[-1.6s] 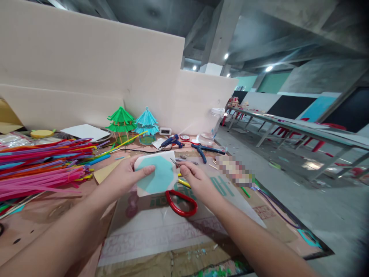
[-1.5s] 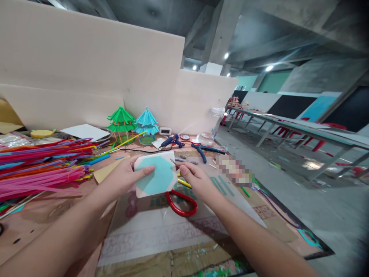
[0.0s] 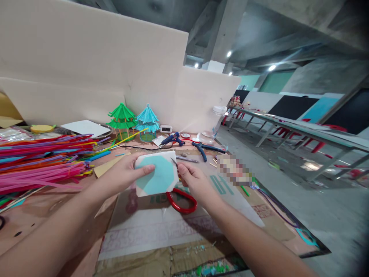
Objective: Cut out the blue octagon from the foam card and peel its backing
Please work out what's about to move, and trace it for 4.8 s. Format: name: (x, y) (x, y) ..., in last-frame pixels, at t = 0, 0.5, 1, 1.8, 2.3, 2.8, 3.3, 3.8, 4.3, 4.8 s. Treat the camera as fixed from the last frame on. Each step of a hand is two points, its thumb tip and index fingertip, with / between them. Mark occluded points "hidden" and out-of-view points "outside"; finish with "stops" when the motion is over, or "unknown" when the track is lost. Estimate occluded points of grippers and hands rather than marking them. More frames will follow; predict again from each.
white foam card with blue octagon: (157, 174) (155, 171) (159, 179) (150, 169) (146, 165) (155, 173) (155, 179) (147, 173) (145, 172) (151, 169)
small thread snips: (176, 165) (177, 165) (174, 164) (185, 162) (182, 190) (196, 162) (190, 157) (194, 230) (196, 234) (188, 172)
small white triangular foam scrap: hidden hidden hidden (196, 228) (196, 228) (196, 228) (196, 228) (198, 239) (198, 242) (171, 223)
left hand: (158, 166)/(156, 166) (156, 163)/(155, 160) (159, 171)/(158, 161) (154, 161)/(151, 156) (149, 156)/(146, 150) (158, 166)/(154, 162) (156, 161)/(154, 162) (148, 151)/(147, 154) (147, 150)/(147, 154) (154, 160)/(152, 152)
right hand: (177, 164)/(176, 176) (178, 163)/(175, 175) (175, 165)/(170, 171) (177, 167)/(177, 170) (182, 201)/(181, 195) (184, 170)/(183, 172) (182, 160)/(181, 163) (199, 232)/(186, 226) (200, 245)/(199, 232) (181, 184)/(180, 183)

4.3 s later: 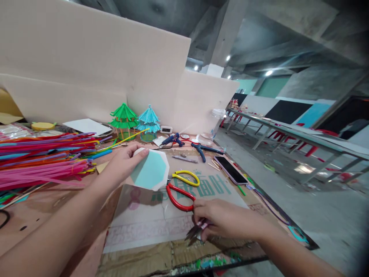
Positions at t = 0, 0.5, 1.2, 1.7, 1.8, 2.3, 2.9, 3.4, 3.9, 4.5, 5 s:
white foam card with blue octagon: (149, 170) (155, 167) (152, 165) (151, 164) (151, 165) (152, 170) (151, 170) (150, 190) (150, 190) (150, 190) (148, 199)
small thread snips: (197, 230) (190, 171) (174, 220) (201, 187) (197, 185) (184, 225) (221, 190) (176, 141) (174, 155) (203, 144) (190, 146)
small white triangular foam scrap: (199, 236) (177, 215) (188, 220) (192, 222) (181, 213) hidden hidden (164, 156) (164, 157) (222, 225) hidden
left hand: (151, 149)/(150, 153) (158, 159)/(155, 151) (155, 156)/(151, 150) (154, 154)/(151, 150) (154, 155)/(151, 151) (155, 156)/(151, 149) (155, 157)/(153, 149) (160, 162)/(162, 159) (163, 161)/(161, 154) (181, 194)/(189, 189) (147, 198)/(151, 178)
right hand: (200, 240)/(199, 229) (185, 181)/(182, 181) (179, 213)/(171, 213) (201, 196)/(190, 194) (200, 189)/(187, 187) (187, 218)/(177, 216) (216, 211)/(207, 216) (163, 150)/(164, 154) (166, 162)/(169, 165) (199, 145)/(195, 149) (191, 147)/(184, 153)

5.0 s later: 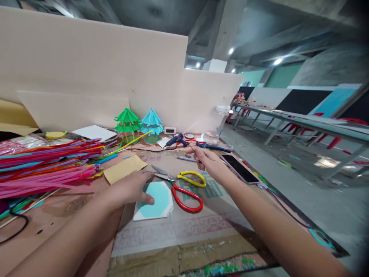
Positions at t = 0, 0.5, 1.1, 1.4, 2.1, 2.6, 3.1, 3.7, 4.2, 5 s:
white foam card with blue octagon: (154, 201) (155, 163) (155, 164) (155, 166) (153, 164) (153, 166) (154, 167) (156, 170) stops
small thread snips: (193, 146) (178, 147) (173, 151) (172, 153) (171, 155) (170, 158) (171, 157) (167, 162) stops
left hand: (152, 200)/(156, 180) (152, 152)/(152, 151) (153, 160)/(150, 156) (155, 163)/(155, 158) (152, 164)/(151, 158) (154, 166)/(155, 160) (154, 165)/(155, 162) (157, 169)/(158, 170) stops
right hand: (194, 148)/(187, 154) (167, 150)/(173, 159) (176, 153)/(171, 151) (174, 156)/(171, 152) (175, 159)/(170, 154) (174, 160)/(170, 156) (175, 159)/(169, 155) (172, 164)/(166, 160) stops

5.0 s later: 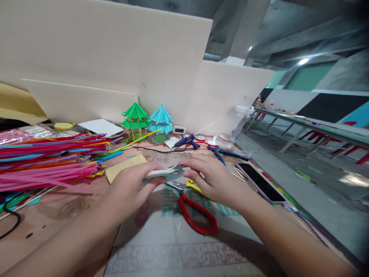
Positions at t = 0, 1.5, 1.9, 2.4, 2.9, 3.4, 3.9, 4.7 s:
white foam card with blue octagon: (164, 175) (170, 184) (170, 184) (169, 185) (171, 187) (167, 186) (165, 177) (167, 180)
small thread snips: (178, 168) (176, 169) (176, 169) (176, 169) (175, 172) (187, 160) (193, 165) (184, 161)
left hand: (161, 177)/(165, 175) (170, 181)/(171, 175) (170, 180)/(170, 176) (169, 182)/(171, 178) (171, 184)/(172, 181) (168, 173)/(167, 169) (165, 166)/(164, 164) (165, 172)/(166, 168)
right hand: (184, 172)/(177, 164) (182, 172)/(175, 167) (181, 171)/(175, 170) (182, 171)/(174, 166) (180, 172)/(171, 171) (186, 162)/(181, 157) (182, 167)/(184, 173) (186, 164)/(178, 160)

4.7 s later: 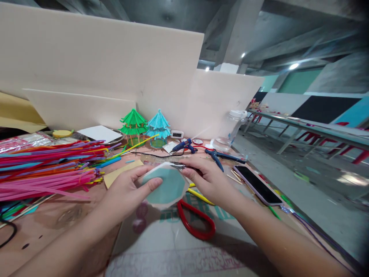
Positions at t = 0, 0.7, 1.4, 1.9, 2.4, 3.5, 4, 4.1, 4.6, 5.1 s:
small thread snips: (180, 165) (181, 165) (180, 168) (179, 170) (186, 164) (183, 167) (178, 173) (178, 173) (182, 165) (181, 169)
left hand: (162, 177)/(163, 173) (162, 178)/(163, 172) (162, 180)/(163, 175) (164, 183)/(166, 177) (162, 177)/(163, 174) (160, 178)/(165, 173) (162, 184)/(166, 179) (163, 184)/(167, 179) (159, 174)/(160, 169) (160, 177)/(163, 171)
right hand: (182, 169)/(174, 165) (182, 170)/(175, 165) (181, 170)/(174, 168) (180, 173)/(173, 170) (185, 170)/(177, 165) (184, 171)/(176, 165) (179, 178)/(172, 171) (179, 178)/(172, 173) (185, 168)/(177, 161) (182, 173)/(174, 166)

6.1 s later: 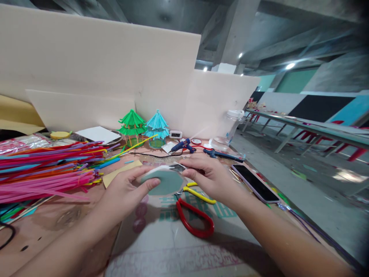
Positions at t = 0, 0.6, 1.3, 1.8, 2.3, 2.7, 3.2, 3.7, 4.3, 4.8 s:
small thread snips: (179, 167) (179, 168) (180, 167) (178, 168) (177, 168) (178, 170) (178, 167) (177, 172) (186, 159) (186, 159)
right hand: (181, 170)/(173, 166) (180, 172)/(171, 166) (181, 170)/(173, 168) (180, 173)/(172, 166) (180, 171)/(173, 167) (178, 175)/(171, 167) (179, 173)/(171, 166) (176, 178)/(168, 170) (185, 162)/(180, 159) (186, 163)/(181, 160)

